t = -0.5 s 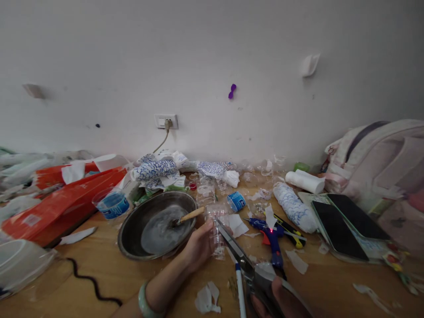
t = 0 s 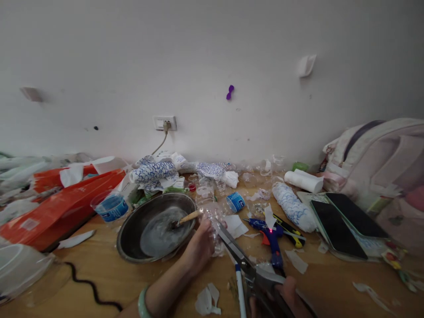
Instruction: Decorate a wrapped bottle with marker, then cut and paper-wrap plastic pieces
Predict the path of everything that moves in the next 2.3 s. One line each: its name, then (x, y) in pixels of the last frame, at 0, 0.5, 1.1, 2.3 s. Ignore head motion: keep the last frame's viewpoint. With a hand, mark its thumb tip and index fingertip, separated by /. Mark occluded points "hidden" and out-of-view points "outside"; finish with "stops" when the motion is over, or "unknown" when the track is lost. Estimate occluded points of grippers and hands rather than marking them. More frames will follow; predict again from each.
large scissors with gray-white handles: hidden (279, 240) (273, 252) (286, 223)
clear ribbed plastic bottle piece: (215, 227) (235, 250) (240, 253) (224, 236)
left hand: (213, 219)/(218, 221) (247, 266)/(231, 231) (250, 268)/(233, 234) (231, 240)/(224, 220)

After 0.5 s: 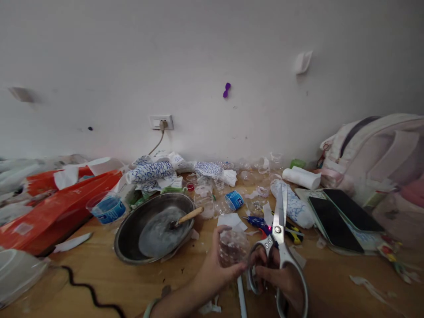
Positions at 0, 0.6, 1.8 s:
large scissors with gray-white handles: (278, 237) (272, 249) (285, 220)
clear ribbed plastic bottle piece: (234, 248) (239, 251) (223, 235)
left hand: (246, 263)/(230, 230) (249, 266)/(232, 232) (230, 238)/(223, 218)
right hand: (255, 271)/(264, 266) (251, 268)/(256, 276) (271, 232)/(273, 238)

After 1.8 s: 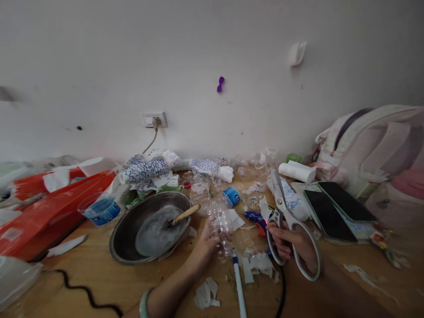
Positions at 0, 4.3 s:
clear ribbed plastic bottle piece: (221, 231) (255, 252)
left hand: (227, 234)/(220, 214) (235, 267)/(252, 250)
right hand: (268, 226)/(270, 231) (268, 239)/(263, 247)

